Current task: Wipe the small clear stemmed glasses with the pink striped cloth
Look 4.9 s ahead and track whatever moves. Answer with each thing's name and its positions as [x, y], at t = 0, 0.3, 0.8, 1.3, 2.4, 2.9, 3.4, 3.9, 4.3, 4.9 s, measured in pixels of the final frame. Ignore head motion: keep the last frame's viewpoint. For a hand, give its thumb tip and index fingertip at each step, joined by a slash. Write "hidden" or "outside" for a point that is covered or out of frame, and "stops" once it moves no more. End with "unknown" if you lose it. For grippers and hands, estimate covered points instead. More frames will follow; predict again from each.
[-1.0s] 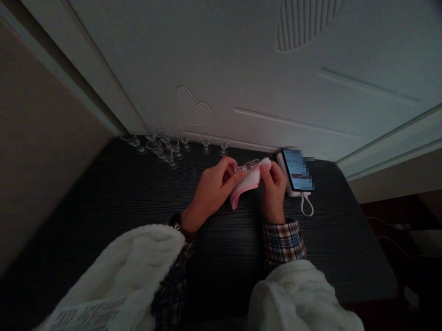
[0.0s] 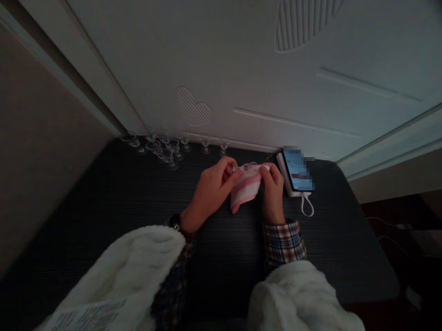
small clear stemmed glass: [246, 168] [242, 169] [239, 164] [239, 164] [239, 159] [241, 157] [242, 154] [242, 159] [245, 167] [245, 166]
left hand: [242, 173]/[238, 171] [241, 173]/[237, 170] [238, 171]/[234, 166] [239, 172]/[236, 166] [240, 173]/[236, 167] [241, 171]/[234, 165] [240, 170]/[232, 164] [235, 167]/[231, 163] [237, 166]/[235, 167] [238, 166]/[235, 166]
right hand: [263, 167]/[260, 171] [263, 168]/[261, 168] [267, 168]/[265, 167] [259, 170]/[252, 173] [251, 170]/[249, 163] [250, 171]/[250, 166] [254, 169]/[250, 172] [267, 169]/[266, 167] [260, 169]/[257, 168] [255, 173]/[256, 171]

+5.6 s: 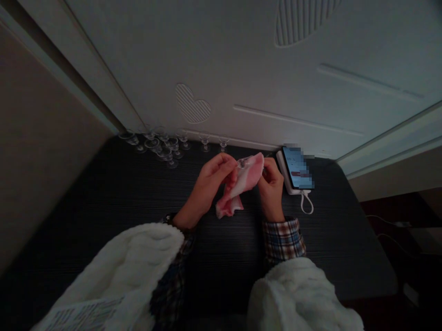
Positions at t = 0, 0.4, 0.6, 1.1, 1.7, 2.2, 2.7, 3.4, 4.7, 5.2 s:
left hand: [238, 160]/[235, 169] [243, 168]/[242, 162] [243, 169]/[242, 165] [237, 159]/[237, 170] [240, 167]/[240, 165] [237, 162]/[236, 171] [243, 169]/[241, 160] [236, 162]/[235, 167] [243, 170]/[240, 157] [240, 164]/[238, 171]

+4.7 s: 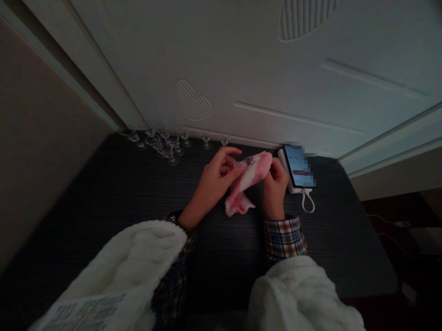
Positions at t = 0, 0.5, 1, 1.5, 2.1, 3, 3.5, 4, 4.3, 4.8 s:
left hand: [245, 168]/[242, 154] [241, 162]/[240, 168] [240, 160]/[239, 170] [237, 158]/[236, 176] [241, 160]/[235, 176] [242, 163]/[243, 160] [243, 166]/[244, 159] [240, 162]/[242, 165] [240, 161]/[239, 159] [241, 166]/[242, 158]

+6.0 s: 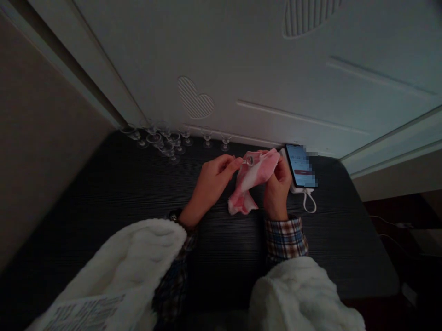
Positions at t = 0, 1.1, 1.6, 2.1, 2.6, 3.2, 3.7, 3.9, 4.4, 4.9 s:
left hand: [242, 160]/[239, 172] [244, 164]/[243, 165] [243, 162]/[243, 169] [247, 167]/[244, 160] [246, 166]/[243, 167] [244, 164]/[241, 168] [245, 165]/[241, 172] [246, 165]/[241, 172] [244, 164]/[241, 171] [247, 168]/[243, 160]

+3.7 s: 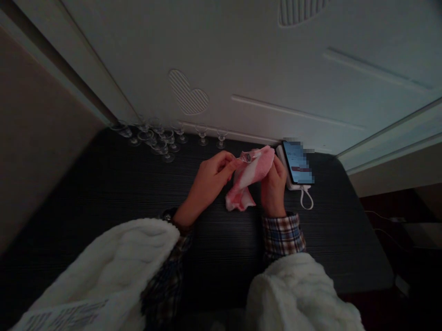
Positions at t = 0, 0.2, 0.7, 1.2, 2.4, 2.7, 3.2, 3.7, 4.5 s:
left hand: [241, 162]/[237, 169] [242, 162]/[237, 170] [240, 161]/[237, 169] [243, 165]/[239, 157] [238, 159]/[235, 174] [238, 159]/[235, 174] [238, 159]/[236, 173] [239, 160]/[239, 155] [237, 158]/[237, 159]

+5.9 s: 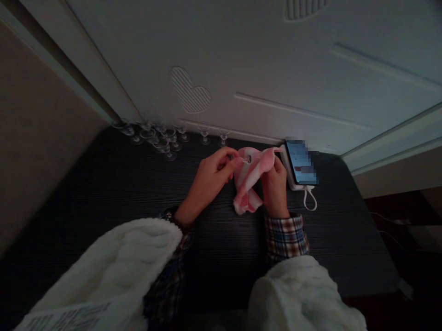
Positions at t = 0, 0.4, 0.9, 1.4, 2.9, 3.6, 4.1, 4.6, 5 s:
small clear stemmed glass: [247, 159] [247, 159] [246, 159] [246, 159] [253, 167] [254, 169] [253, 167] [251, 164] [248, 162]
left hand: [242, 161]/[241, 161] [241, 159]/[240, 160] [240, 157]/[240, 160] [242, 160]/[240, 159] [249, 169]/[245, 173] [252, 172]/[249, 173] [250, 170]/[247, 172] [248, 167]/[245, 167] [245, 164]/[244, 166]
right hand: [263, 160]/[261, 161] [264, 160]/[261, 155] [263, 160]/[259, 152] [260, 159]/[257, 154] [271, 155]/[258, 159] [273, 155]/[262, 167] [271, 154]/[263, 161] [266, 157]/[265, 156] [263, 159]/[259, 155]

